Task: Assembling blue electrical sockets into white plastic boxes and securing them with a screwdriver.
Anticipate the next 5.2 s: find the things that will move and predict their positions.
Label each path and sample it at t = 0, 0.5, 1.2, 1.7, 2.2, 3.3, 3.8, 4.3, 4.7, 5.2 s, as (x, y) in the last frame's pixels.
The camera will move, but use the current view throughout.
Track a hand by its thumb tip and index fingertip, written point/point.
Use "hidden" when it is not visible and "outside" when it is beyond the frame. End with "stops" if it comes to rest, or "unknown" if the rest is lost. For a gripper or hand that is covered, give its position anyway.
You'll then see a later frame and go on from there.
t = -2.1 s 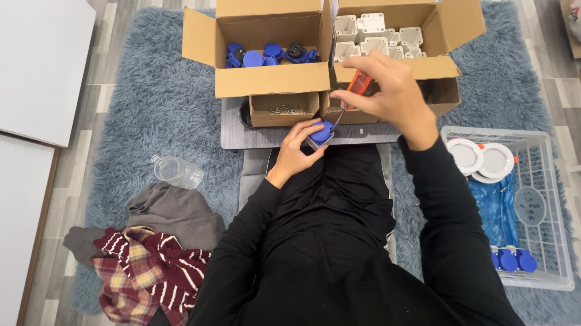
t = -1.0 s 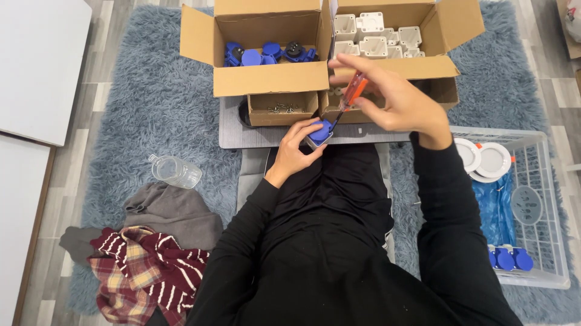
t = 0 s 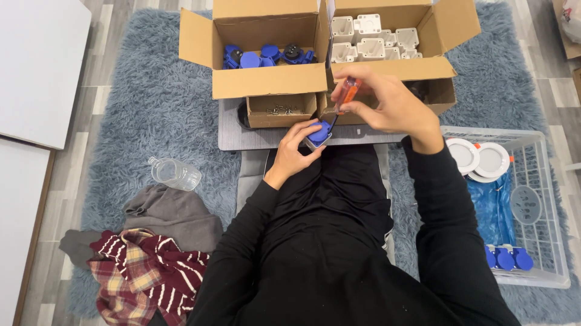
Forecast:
orange-handled screwdriver: (345, 98) (353, 94) (332, 94) (331, 98) (334, 98) (365, 97) (368, 96) (376, 100) (384, 96) (377, 102)
left hand: (325, 147)/(321, 126) (325, 148)/(321, 126) (336, 149)/(323, 126) (323, 134)/(310, 114) (299, 107)/(289, 91) (291, 103)/(291, 101) (292, 102)/(292, 101) (297, 110)/(300, 108) (316, 129)/(317, 120) (328, 148)/(324, 129)
right hand: (342, 105)/(336, 74) (343, 94)/(360, 60) (329, 98)/(340, 77) (328, 100)/(336, 84) (332, 100)/(340, 84) (383, 94)/(403, 80) (386, 94)/(406, 81) (387, 99)/(410, 80) (392, 91)/(433, 60) (381, 98)/(402, 68)

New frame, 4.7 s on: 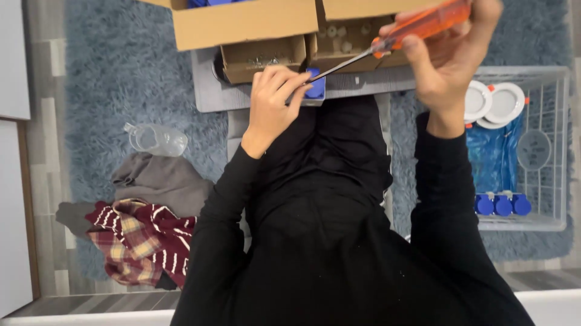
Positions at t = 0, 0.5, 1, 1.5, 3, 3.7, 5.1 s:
orange-handled screwdriver: (392, 41) (382, 49) (355, 54) (354, 48) (350, 52) (351, 52) (345, 53)
left hand: (308, 85)/(309, 74) (324, 105)/(319, 83) (324, 99)/(317, 81) stops
right hand: (403, 32)/outside (388, 42)/outside (362, 63)/(367, 6) (348, 48)/outside (323, 56)/(339, 2) (324, 49)/(335, 4) (321, 52)/(327, 10)

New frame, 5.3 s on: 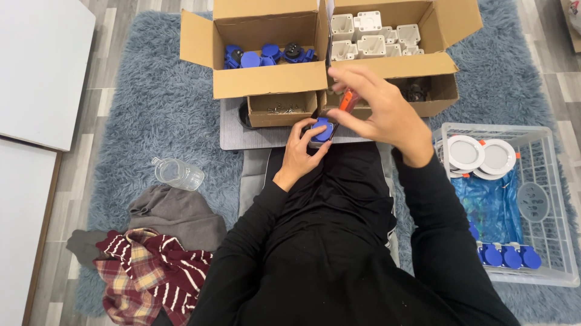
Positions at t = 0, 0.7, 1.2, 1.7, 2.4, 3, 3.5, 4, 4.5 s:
orange-handled screwdriver: (346, 104) (346, 108) (356, 105) (350, 114) (366, 98) (332, 108) (353, 106) (364, 108) (373, 110)
left hand: (330, 142)/(325, 126) (331, 143)/(326, 126) (331, 142)/(326, 126) (331, 142)/(326, 126) (331, 142)/(325, 126) (325, 138)/(321, 124) (292, 107)/(292, 94) (291, 108)/(293, 103) (293, 108)/(293, 107)
right hand: (330, 110)/(329, 70) (327, 109)/(335, 72) (340, 102)/(347, 73) (347, 121)/(336, 87) (371, 94)/(394, 57) (327, 110)/(341, 97) (372, 106)/(388, 95) (391, 106)/(406, 95) (401, 112)/(419, 100)

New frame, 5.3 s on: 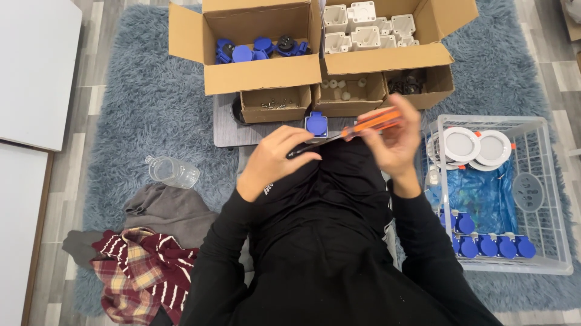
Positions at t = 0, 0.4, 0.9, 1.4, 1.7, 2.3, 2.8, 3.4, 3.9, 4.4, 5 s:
orange-handled screwdriver: (356, 129) (325, 145) (276, 119) (276, 103) (282, 98) (297, 93) (296, 94) (304, 95) (307, 97) (308, 98) (308, 103)
left hand: (317, 154)/(313, 136) (325, 150)/(329, 131) (292, 122)/(264, 91) (291, 106)/(262, 74) (297, 104)/(271, 71) (310, 99)/(302, 75) (313, 100)/(302, 72) (316, 104)/(309, 73) (314, 104)/(313, 75) (312, 102)/(316, 74) (310, 104)/(321, 78)
right hand: (361, 129)/(393, 93) (311, 151)/(325, 119) (308, 141)/(318, 122) (302, 141)/(313, 124) stops

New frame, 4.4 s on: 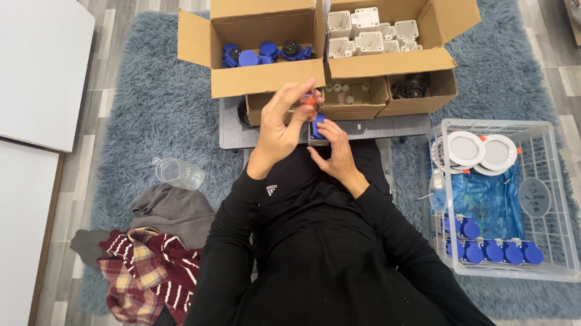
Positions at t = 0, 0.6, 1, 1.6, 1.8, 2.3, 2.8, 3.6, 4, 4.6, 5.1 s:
left hand: (314, 107)/(318, 81) (312, 109)/(323, 85) (313, 110)/(322, 85) (312, 109)/(323, 84) (320, 112)/(319, 84) (316, 111)/(318, 84) (316, 111)/(320, 85) (326, 118)/(324, 90) (326, 118)/(321, 89) (316, 114)/(320, 89) (315, 114)/(323, 89)

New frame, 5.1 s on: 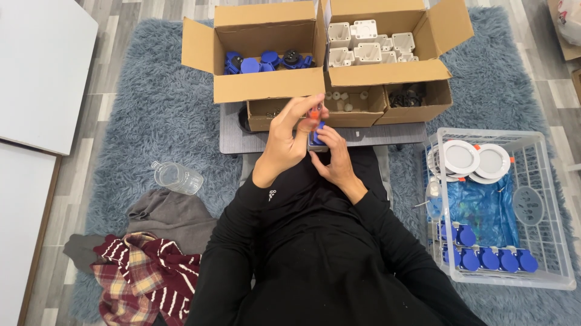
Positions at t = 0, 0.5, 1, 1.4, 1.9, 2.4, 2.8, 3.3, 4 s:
orange-handled screwdriver: (314, 115) (316, 116) (316, 116) (318, 116) (315, 115) (312, 116) (316, 117) (271, 103) (266, 102)
left hand: (316, 119)/(325, 96) (317, 119)/(327, 96) (317, 119)/(326, 96) (321, 120)/(328, 98) (316, 117)/(326, 94) (313, 117)/(324, 95) (327, 125)/(325, 93) (283, 106)/(252, 75) (281, 104)/(259, 84)

